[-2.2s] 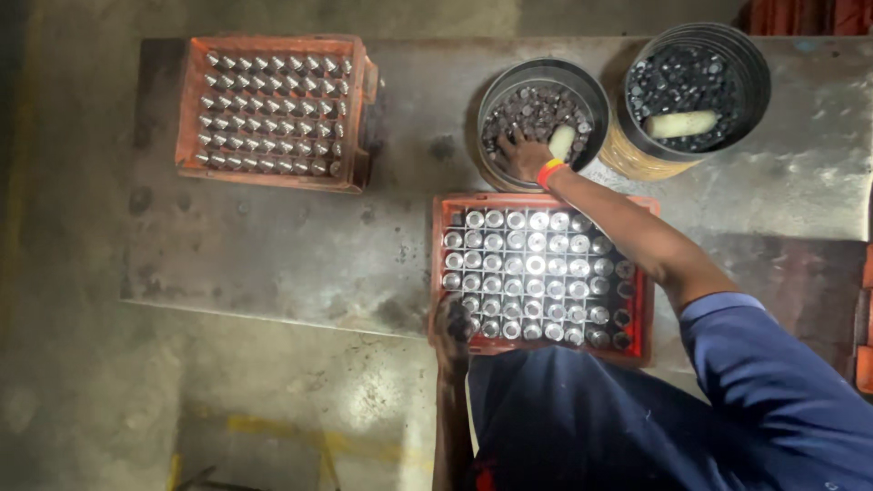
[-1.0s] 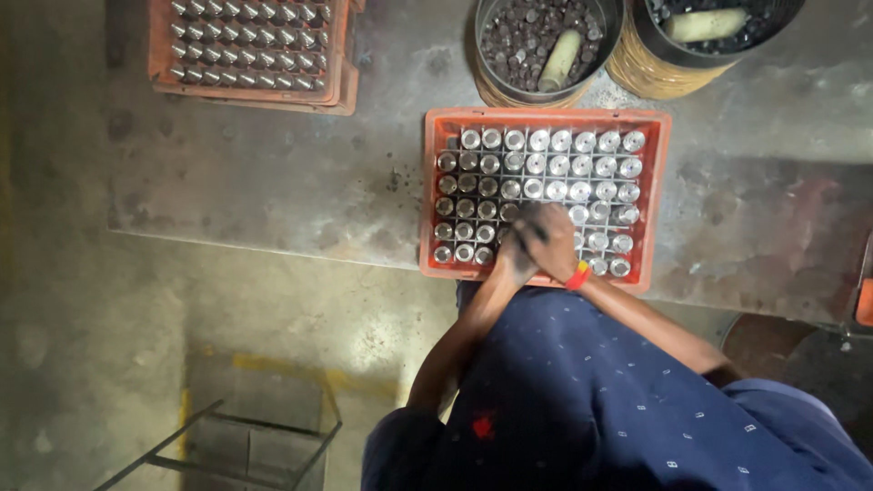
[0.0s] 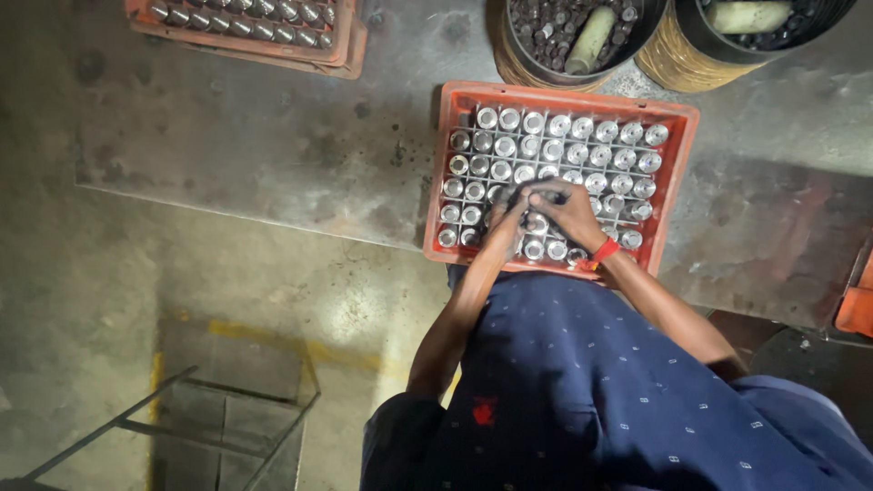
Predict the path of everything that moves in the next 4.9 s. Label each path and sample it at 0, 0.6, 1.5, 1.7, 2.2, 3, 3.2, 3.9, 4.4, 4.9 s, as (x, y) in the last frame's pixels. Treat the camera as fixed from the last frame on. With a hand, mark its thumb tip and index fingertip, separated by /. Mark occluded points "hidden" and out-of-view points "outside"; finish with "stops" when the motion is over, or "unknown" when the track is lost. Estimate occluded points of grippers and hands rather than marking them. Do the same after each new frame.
handful of small dark plugs: (520, 211) (522, 210) (533, 232) (534, 230) (543, 230) (548, 223) (539, 229) (553, 223) (536, 231) (559, 238)
left hand: (527, 189)/(526, 184) (523, 174)/(530, 170) (531, 200)/(540, 197) (526, 201)/(535, 199) (545, 199)/(550, 191) (538, 193)/(546, 191) (528, 198)/(544, 201) (545, 199)/(553, 186) (533, 208)/(539, 207) (559, 212)/(566, 202)
right hand: (529, 192)/(527, 181) (554, 150)/(559, 137) (570, 195)/(573, 186) (577, 177)/(580, 172) (566, 196)/(565, 184) (549, 221)/(547, 208) (569, 188)/(571, 176) (563, 199)/(559, 188) (597, 186)/(602, 180) (572, 221)/(568, 205)

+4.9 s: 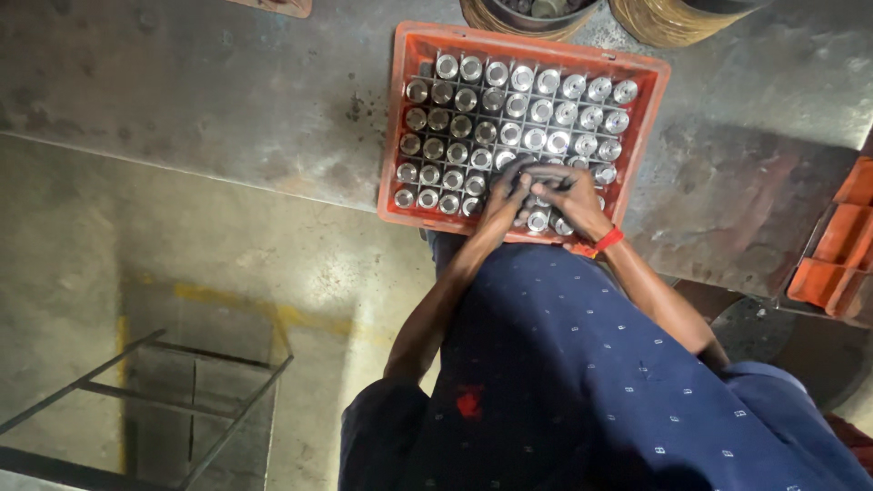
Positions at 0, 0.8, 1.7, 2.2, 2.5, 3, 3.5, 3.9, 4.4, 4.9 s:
left hand: (524, 174)/(532, 163) (522, 174)/(527, 158) (512, 167)/(517, 149) (530, 172)/(536, 164) (491, 160)/(520, 152) (471, 155)/(527, 137) (467, 156)/(526, 140) (460, 156)/(519, 137) (468, 155)/(523, 139) (436, 166)/(497, 148)
right hand: (536, 183)/(533, 166) (538, 165)/(532, 155) (551, 138)/(552, 122) (544, 199)/(546, 176) (582, 149)/(583, 144) (571, 152)/(574, 140) (584, 142)/(581, 138) (578, 104)/(587, 94) (535, 178)/(538, 167) (595, 82)/(600, 75)

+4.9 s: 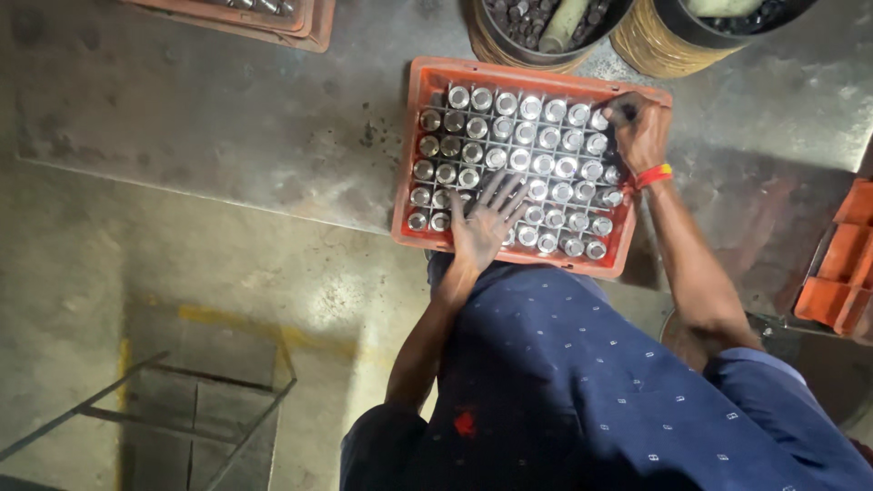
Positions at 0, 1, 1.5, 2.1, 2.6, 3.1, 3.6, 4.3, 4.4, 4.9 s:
handful of small dark plugs: hidden hidden outside (533, 222) (522, 224) (519, 225) (535, 229) (538, 224) (531, 225) (519, 222)
left hand: (447, 189)/(505, 171) (434, 189)/(484, 168) (429, 190)/(474, 174) (530, 195)/(552, 196) (516, 194)/(527, 200) (513, 196)/(524, 195) (538, 204)/(550, 197) (541, 203)/(541, 181) (540, 208)/(539, 190) (522, 201)/(527, 190)
right hand: (600, 108)/(604, 102) outside outside (542, 205)/(545, 200) (618, 177)/(621, 172) (603, 163)/(617, 154) (569, 203)/(569, 196) (575, 178)/(574, 178) (558, 201)/(558, 194) (635, 124)/(645, 119)

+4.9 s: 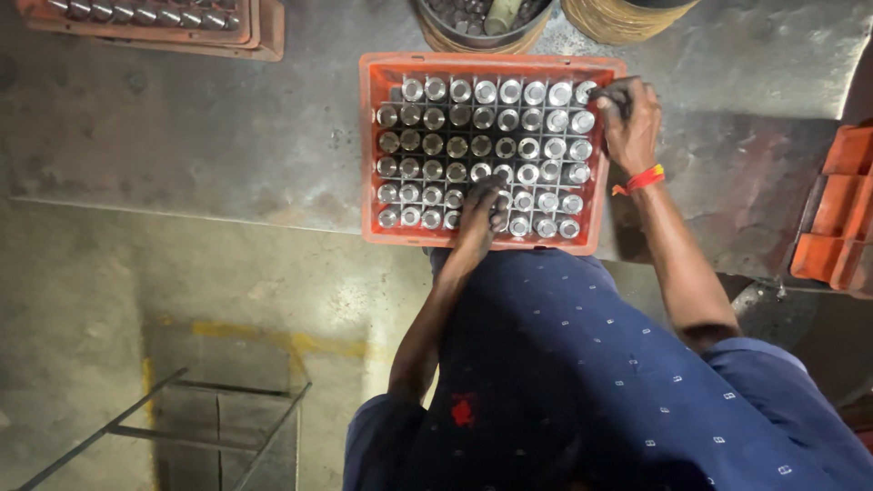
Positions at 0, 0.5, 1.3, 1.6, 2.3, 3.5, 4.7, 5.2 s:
cream cylindrical tamping tool: (502, 15) (502, 15) (502, 15) (502, 15) (687, 125) (604, 214) (625, 72) (554, 79)
left hand: (498, 187)/(503, 175) (489, 180)/(498, 176) (333, 207)/(340, 187) (323, 212)/(329, 196) (395, 120)/(391, 132) (377, 119)/(372, 140) (386, 114)/(380, 142) (391, 118)/(383, 144)
right hand: (599, 95)/(608, 89) (593, 65)/(617, 63) unknown

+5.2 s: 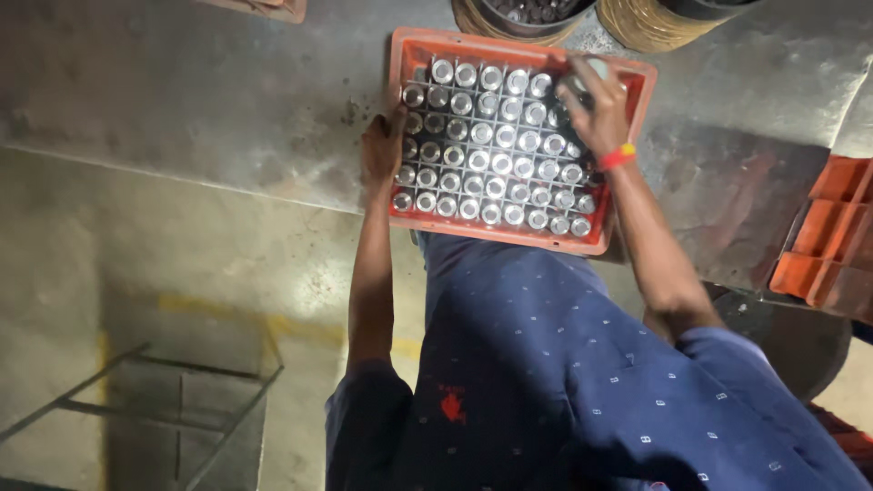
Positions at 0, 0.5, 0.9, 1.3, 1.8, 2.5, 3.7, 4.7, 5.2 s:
cream cylindrical tamping tool: (582, 79) (623, 109) (621, 137) (570, 176) (556, 203) (599, 231) (516, 207) (538, 121) (544, 94)
left hand: (409, 100)/(395, 126) (411, 94)/(396, 121) (409, 95)/(395, 117) (406, 99)/(400, 120) (406, 98)/(395, 110) stops
right hand: (584, 80)/(605, 46) (603, 109)/(633, 78) (594, 144)/(618, 122) (569, 174)/(588, 152) (555, 204)/(570, 183) (570, 234)/(585, 221) (511, 219)/(510, 202) (529, 129)/(541, 100) (537, 100)/(555, 68)

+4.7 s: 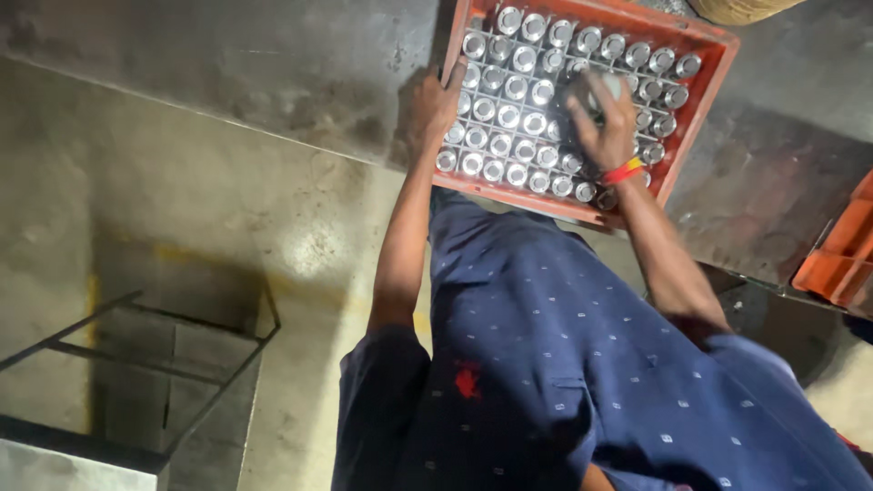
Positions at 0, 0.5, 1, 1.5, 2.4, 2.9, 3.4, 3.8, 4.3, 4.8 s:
cream cylindrical tamping tool: (597, 90) (608, 62) (633, 30) (653, 14) (600, 38) (589, 65) (571, 102) (520, 143) (516, 172) (544, 144)
right hand: (584, 99)/(602, 69) (597, 69)/(622, 36) (605, 42)/(631, 2) (629, 22)/outside (572, 43)/(598, 3) (567, 74)/(589, 45) (548, 111)/(566, 84) (514, 149)/(520, 125) (508, 178)/(515, 157) (526, 163)/(537, 143)

